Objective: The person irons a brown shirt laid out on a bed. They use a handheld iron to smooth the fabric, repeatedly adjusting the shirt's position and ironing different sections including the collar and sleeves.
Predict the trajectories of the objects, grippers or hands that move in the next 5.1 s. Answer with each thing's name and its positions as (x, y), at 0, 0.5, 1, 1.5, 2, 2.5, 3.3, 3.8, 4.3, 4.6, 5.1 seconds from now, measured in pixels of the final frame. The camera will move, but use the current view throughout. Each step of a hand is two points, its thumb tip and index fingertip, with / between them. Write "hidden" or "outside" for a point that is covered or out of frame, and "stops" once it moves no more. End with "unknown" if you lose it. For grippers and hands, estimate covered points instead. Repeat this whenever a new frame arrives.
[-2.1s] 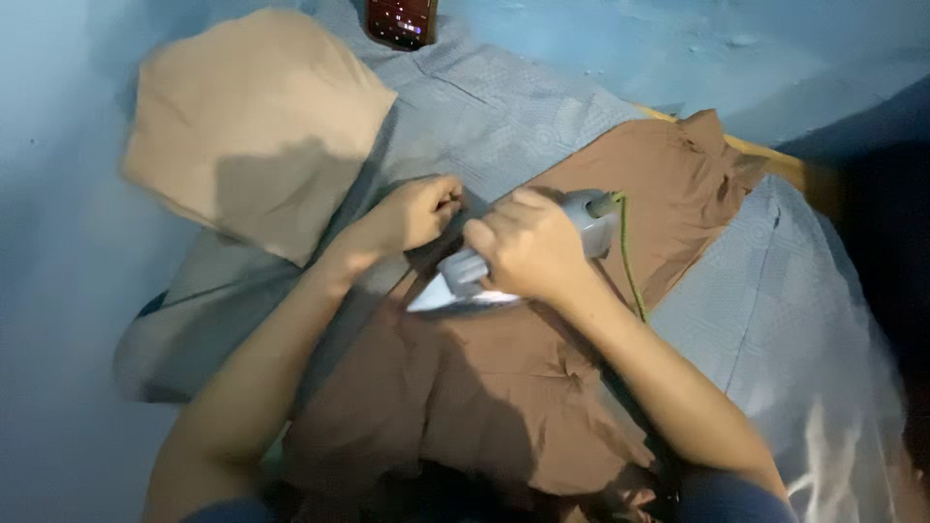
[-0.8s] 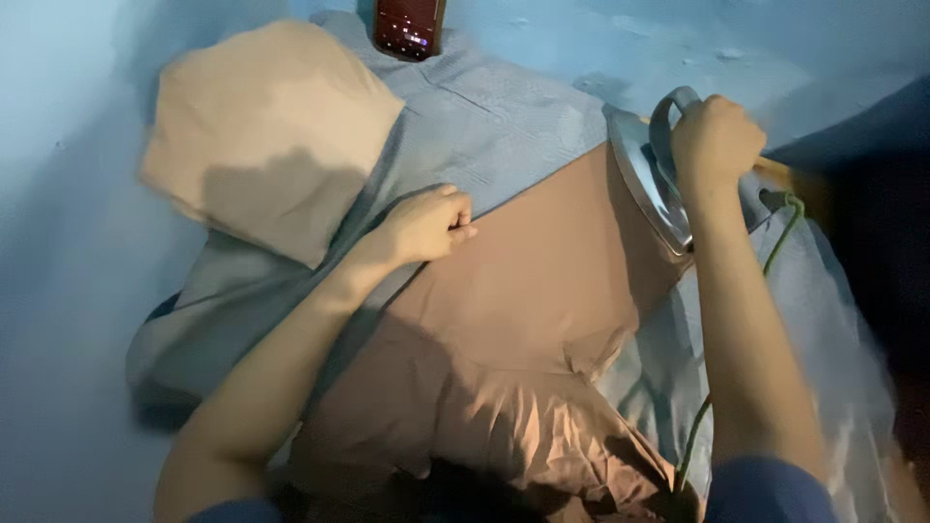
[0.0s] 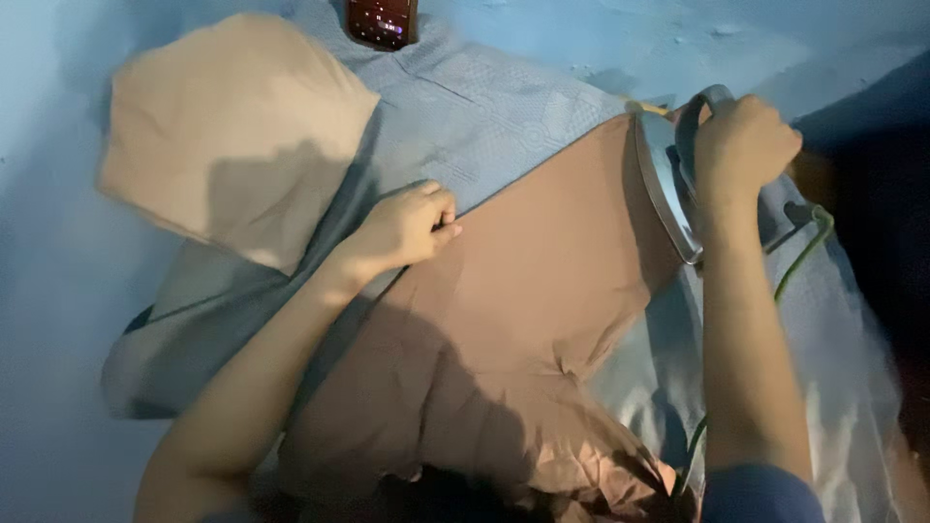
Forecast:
grey-blue clothes iron: (700, 186) (710, 264) (717, 209) (706, 242) (719, 202) (665, 302) (624, 230) (560, 255) (532, 306) (511, 260) (507, 302)
brown long-sleeved shirt: (494, 334) (488, 339) (499, 336) (499, 337) (503, 338) (496, 341) (486, 344) (481, 354) (483, 379) (492, 362) (484, 377)
left hand: (458, 227)/(442, 219) (459, 235)/(444, 225) (463, 235)/(445, 228) (459, 237)/(443, 231) (462, 233)/(444, 228) (455, 237)/(441, 229) (448, 227)/(433, 226) (439, 222)/(433, 226) (436, 222)/(437, 222) stops
right hand: (711, 108)/(737, 126) (702, 191)/(740, 215) (738, 132)/(754, 153) (707, 177)/(740, 190) (735, 131)/(756, 151) (671, 251)/(692, 246) (611, 194)/(631, 177) (564, 227)/(568, 212) (538, 311)/(534, 289) (505, 243)/(509, 222) (513, 313)/(504, 287)

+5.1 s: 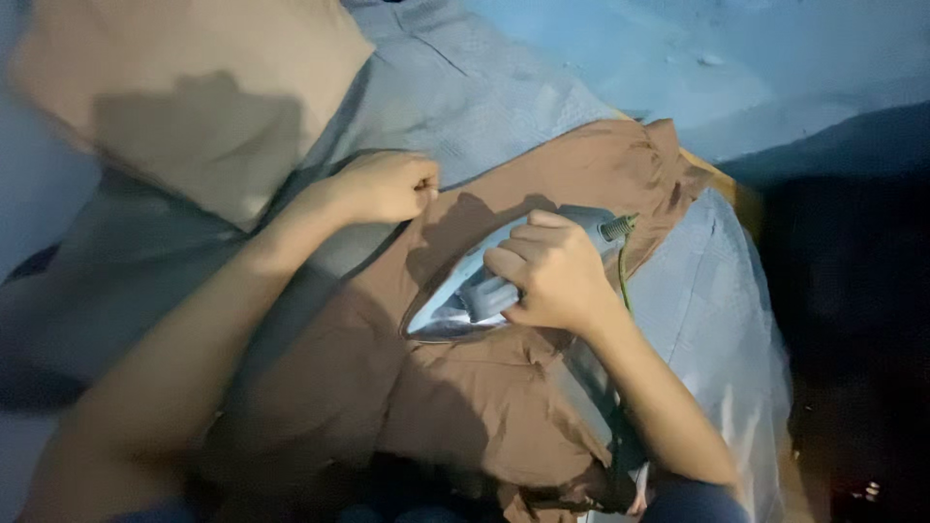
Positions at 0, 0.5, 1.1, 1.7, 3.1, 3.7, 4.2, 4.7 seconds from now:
grey-blue clothes iron: (501, 279) (501, 249) (582, 235) (659, 171) (688, 210) (707, 219) (730, 216) (683, 270)
brown long-sleeved shirt: (458, 352) (458, 333) (468, 320) (481, 302) (469, 291) (474, 291) (473, 299) (472, 315)
left hand: (424, 192)/(428, 191) (424, 189)/(428, 186) (435, 189)/(426, 188) (447, 184)/(428, 189) (440, 193)/(428, 192) (429, 191)/(415, 191) (428, 199)/(417, 200) (433, 207)/(419, 206)
right hand: (504, 291)/(502, 263) (494, 250)/(499, 222) (587, 220)/(603, 199) (692, 107)/(696, 115) (710, 159)/(716, 165) (716, 191)/(734, 172) (744, 163)/(768, 158) (666, 256)/(692, 254)

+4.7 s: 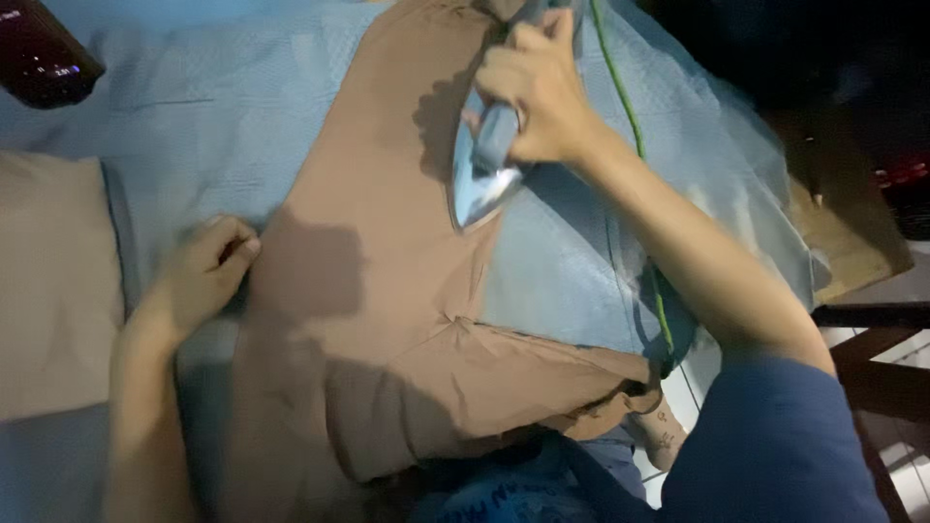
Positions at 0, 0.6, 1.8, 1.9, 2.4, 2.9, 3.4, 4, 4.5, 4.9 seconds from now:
grey-blue clothes iron: (501, 123) (481, 138) (493, 191) (485, 173) (493, 176) (484, 175) (448, 196) (311, 304) (274, 330) (264, 340)
brown long-sleeved shirt: (378, 298) (378, 311) (393, 319) (392, 323) (388, 320) (387, 322) (383, 330) (412, 375) stops
left hand: (253, 242)/(247, 248) (255, 248)/(252, 252) (270, 260)/(262, 260) (267, 260)/(259, 260) (275, 243)/(272, 254) (269, 245)/(268, 251) (264, 240)/(261, 243) (259, 243)/(261, 237) (263, 242)/(260, 237) (280, 223)/(267, 226)
right hand: (477, 122)/(496, 102) (470, 116)/(491, 107) (485, 186)/(512, 176) (491, 160)/(510, 153) (500, 183)/(522, 175) (477, 171)/(495, 158) (444, 187)/(459, 177) (289, 318)/(321, 300) (247, 347)/(274, 320) (238, 352)/(264, 327)

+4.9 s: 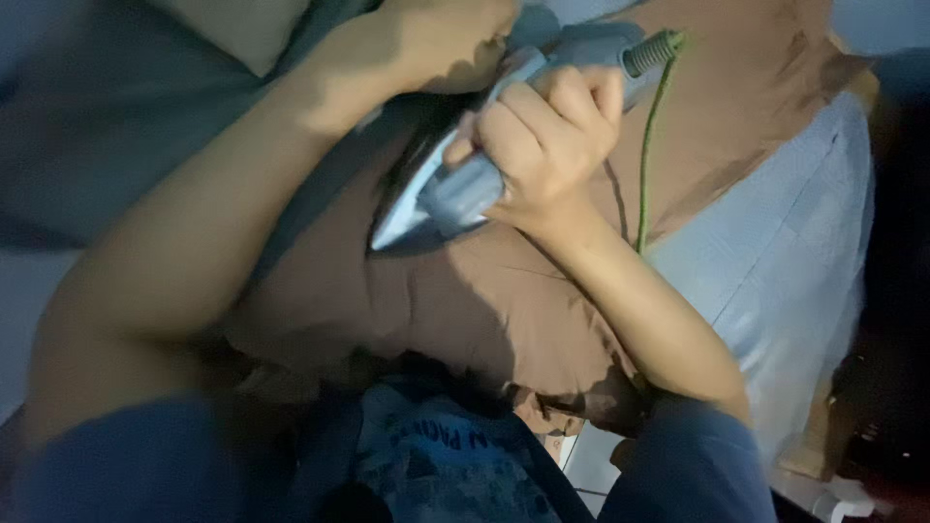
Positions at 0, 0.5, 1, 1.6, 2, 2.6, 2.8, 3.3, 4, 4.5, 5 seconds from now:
grey-blue clothes iron: (480, 148) (466, 180) (553, 51) (478, 124) (611, 30) (562, 198) (648, 149) (822, 32) (862, 110) (873, 91) (887, 266)
brown long-sleeved shirt: (472, 276) (486, 297) (487, 232) (487, 251) (499, 220) (469, 298) (474, 256) (494, 212) (507, 203) (509, 204) (505, 211)
left hand: (511, 46)/(493, 36) (486, 52)/(484, 42) (478, 44)/(483, 15) (481, 40)/(484, 24) (472, 30)/(479, 29) (486, 34)/(482, 36) (479, 32)/(478, 37) (489, 31)/(480, 37) (492, 36)/(476, 38) (493, 38)/(471, 45) (496, 39)/(471, 44)
right hand: (448, 134)/(491, 136) (434, 184)/(467, 182) (571, 25)/(597, 27) (482, 106)/(524, 108) outside (523, 203)/(562, 205) (582, 172)/(615, 170) outside (851, 32)/(879, 59) (851, 13)/(878, 35) (879, 210)/(894, 220)

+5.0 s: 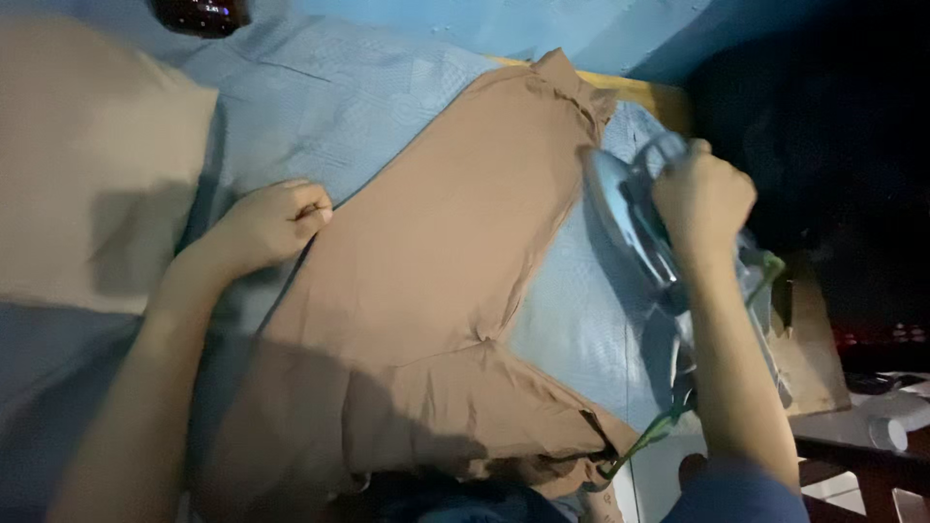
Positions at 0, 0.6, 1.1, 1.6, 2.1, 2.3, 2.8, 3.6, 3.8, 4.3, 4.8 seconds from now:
grey-blue clothes iron: (661, 225) (685, 224) (685, 224) (685, 224) (685, 224) (685, 224) (660, 225) (502, 187) (499, 160) (480, 130) (473, 121)
brown long-sleeved shirt: (407, 320) (408, 308) (415, 307) (403, 356) (398, 361) (395, 364) (397, 364) (396, 350) (397, 337) (395, 321) (402, 317)
left hand: (327, 210)/(312, 221) (322, 211)/(318, 212) (322, 210)/(317, 213) (363, 226)/(336, 219) (384, 263)/(361, 247) (376, 261)/(360, 256) (372, 260)/(368, 234) (363, 253)/(361, 245) (360, 250)/(358, 242) (359, 246)/(361, 241) (363, 246)/(368, 239)
right hand: (676, 165)/(691, 165) (611, 91)/(655, 76) (595, 59)/(598, 42) (447, 327)/(433, 311) (441, 351)/(440, 295) (528, 281)/(546, 245) (670, 186)/(703, 181) (494, 147)/(530, 135) (497, 133)/(528, 115) (492, 115)/(512, 91) (492, 116)/(504, 90)

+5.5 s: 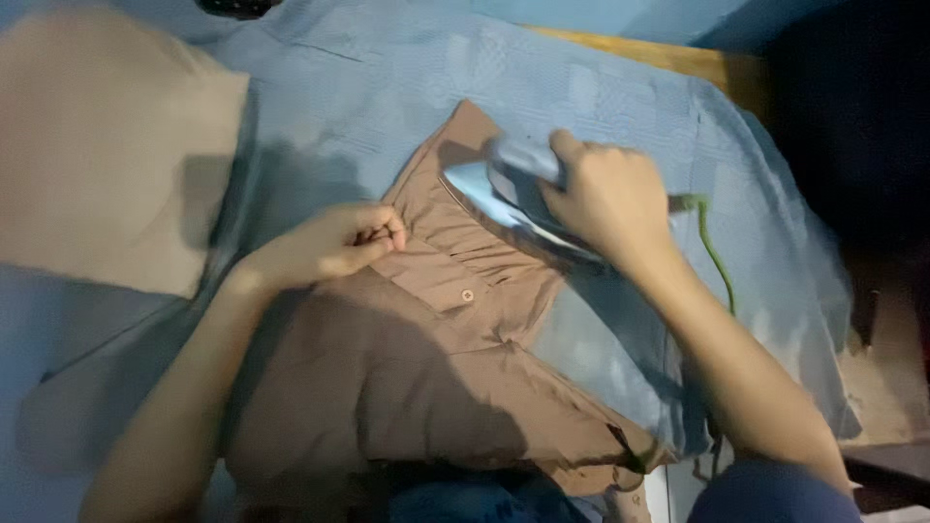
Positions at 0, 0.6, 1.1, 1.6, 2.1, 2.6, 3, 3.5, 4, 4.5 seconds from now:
grey-blue clothes iron: (541, 206) (500, 135) (511, 207) (485, 144) (513, 183) (518, 136) (505, 155) (491, 189) (467, 146) (466, 123)
right hand: (541, 177)/(564, 156) (510, 99)/(522, 72) (511, 178)/(526, 155) (490, 116)/(503, 94) (523, 146)/(533, 127) (541, 83)/(552, 78) (518, 133)/(531, 105) (499, 162)/(515, 145) (480, 99)/(485, 83) (483, 81)/(488, 67)

